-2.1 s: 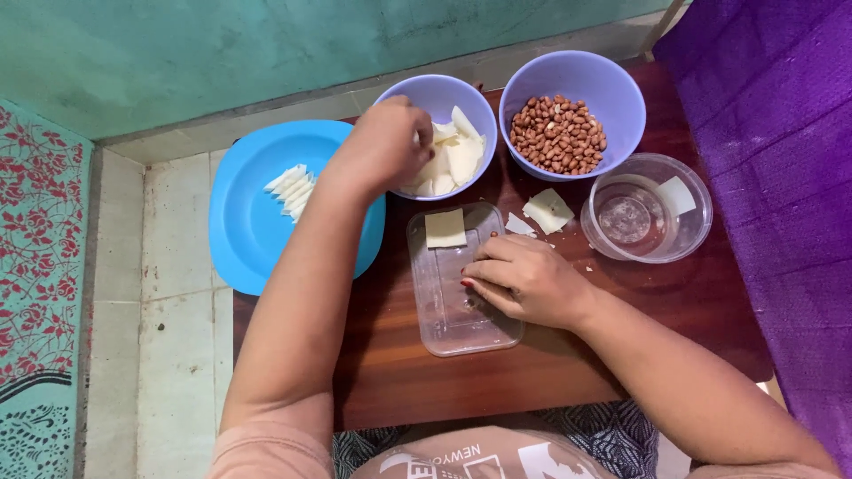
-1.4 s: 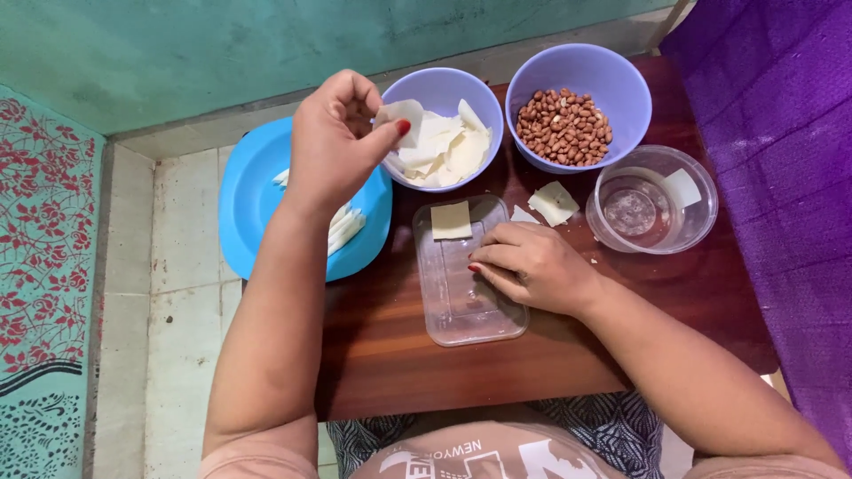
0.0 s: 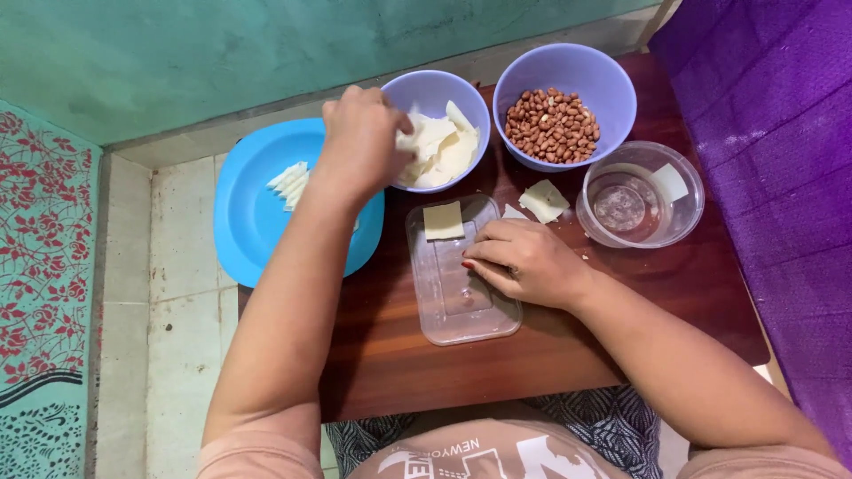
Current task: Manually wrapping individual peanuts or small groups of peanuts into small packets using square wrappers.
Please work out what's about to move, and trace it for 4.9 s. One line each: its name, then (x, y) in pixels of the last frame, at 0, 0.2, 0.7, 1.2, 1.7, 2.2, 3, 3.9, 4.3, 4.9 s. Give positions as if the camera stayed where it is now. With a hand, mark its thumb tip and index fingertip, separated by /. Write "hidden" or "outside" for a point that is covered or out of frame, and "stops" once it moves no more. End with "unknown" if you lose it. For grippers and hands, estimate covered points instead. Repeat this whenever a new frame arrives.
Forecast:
thin white square wrapper: (411, 137) (415, 142) (427, 159) (430, 131) (434, 131) (438, 131) (426, 150) (433, 161) (437, 158) (454, 171)
left hand: (406, 154)/(404, 136) (398, 150)/(400, 149) (408, 163)/(432, 144) (395, 149)/(408, 100) (393, 149)/(388, 117) (410, 151)/(416, 119) (407, 155)/(415, 100) (423, 166)/(415, 93) (415, 172)/(418, 90) (429, 194)/(430, 101)
right hand: (471, 260)/(471, 261) (471, 260)/(471, 259) (489, 223)/(477, 197) (451, 122)/(434, 84) (443, 110)/(449, 109) (458, 132)/(466, 103) (452, 159)/(445, 77) (450, 155)/(434, 89) (462, 137)/(443, 112) (456, 161)/(439, 118)

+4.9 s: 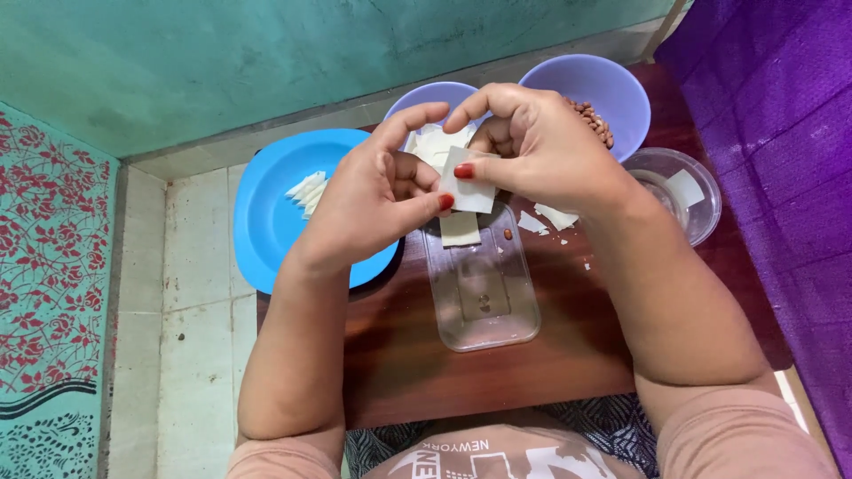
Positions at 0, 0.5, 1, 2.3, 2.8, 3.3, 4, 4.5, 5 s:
thin white square wrapper: (469, 181) (468, 176) (464, 142) (450, 170) (452, 174) stops
left hand: (444, 203)/(445, 116) (440, 190)/(435, 108) (428, 151)/(437, 170) (436, 169)/(448, 161) (436, 171)/(449, 169) (437, 171)/(449, 169) (438, 173)/(448, 168) stops
right hand: (470, 171)/(454, 132) (460, 191)/(446, 157) (473, 142)/(462, 132) (467, 151)/(456, 144) (471, 158)/(457, 151) (469, 159)/(458, 149) (473, 158)/(459, 151) (472, 159)/(461, 150) (472, 160)/(466, 154)

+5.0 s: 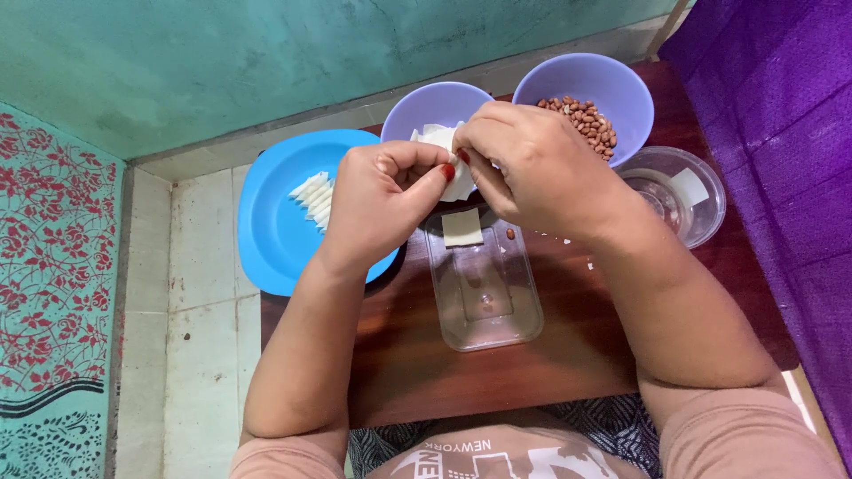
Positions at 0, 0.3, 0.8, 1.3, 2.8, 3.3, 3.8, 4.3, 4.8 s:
thin white square wrapper: (458, 178) (459, 179) (463, 180) (464, 180) (477, 182) (481, 271) (478, 279) (482, 274) (485, 270)
left hand: (442, 176)/(454, 168) (444, 177)/(453, 169) (444, 180)/(456, 175) (451, 177)/(453, 174) (449, 173)/(451, 167) (455, 263)/(462, 262) (469, 265)/(461, 269) (498, 278)/(487, 278) (492, 292)/(481, 291)
right hand: (473, 160)/(467, 153) (477, 162)/(469, 154) (480, 162)/(472, 156) (480, 166)/(469, 160) (488, 161)/(482, 151) (599, 154)/(567, 143) (561, 165)/(545, 149) (576, 159)/(564, 136) (593, 138)/(584, 111)

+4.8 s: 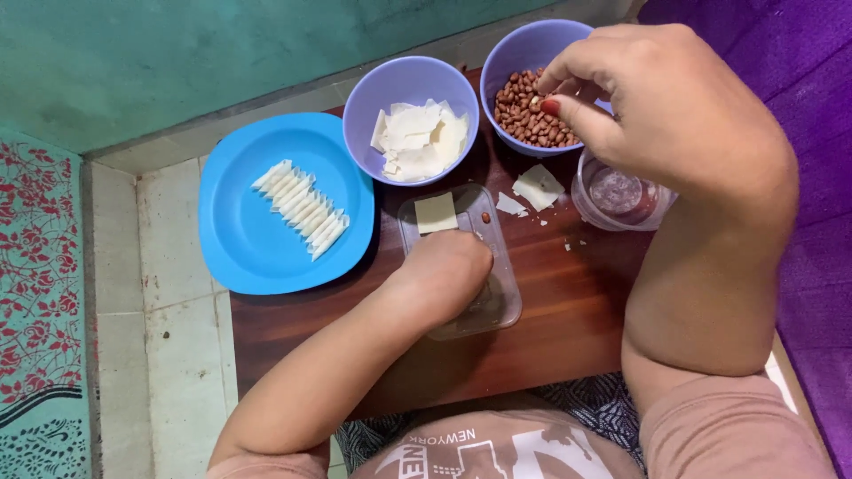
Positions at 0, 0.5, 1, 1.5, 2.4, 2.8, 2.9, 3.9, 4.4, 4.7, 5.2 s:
thin white square wrapper: (464, 253) (468, 248) (468, 247) (475, 245) (467, 238) (464, 235) (464, 235) (465, 235) (460, 243) stops
left hand: (474, 275)/(463, 274) (476, 274)/(466, 270) (477, 274)/(467, 269) (466, 269)/(462, 266) (471, 272)/(461, 259) (474, 266)/(466, 258) (474, 258)/(464, 256) (477, 258)/(465, 255) (463, 265)/(456, 264) (461, 263)/(456, 262) (462, 264)/(459, 258)
right hand: (569, 106)/(559, 76) (604, 88)/(571, 64) (573, 87)/(565, 85) (539, 152)/(515, 147) (480, 253)/(475, 254) (479, 249)/(466, 245) (479, 247)/(465, 247) (477, 250)/(457, 244) (487, 262)/(454, 240) (486, 269)/(454, 241) (484, 264)/(450, 228)

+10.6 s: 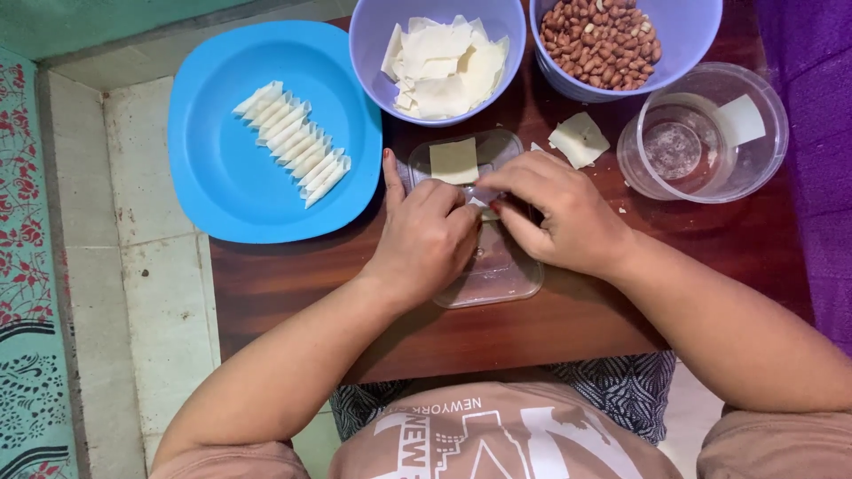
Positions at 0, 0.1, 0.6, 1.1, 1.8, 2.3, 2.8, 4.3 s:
thin white square wrapper: (483, 212) (482, 210) (479, 211) (480, 216) (483, 215) (484, 211) (342, 95) (225, 39)
left hand: (475, 212)/(475, 206) (476, 212)/(474, 207) (478, 220)/(473, 208) (477, 215)/(469, 209) (491, 234)/(478, 217) (490, 222)/(485, 215) (344, 121)/(347, 109) (230, 68)/(224, 52)
right hand: (495, 202)/(475, 182) (488, 214)/(485, 199) (491, 215)/(494, 207) (488, 217)/(488, 209) (499, 217)/(494, 211) (494, 221)/(487, 222) (501, 219)/(491, 203) (503, 227)/(490, 221)

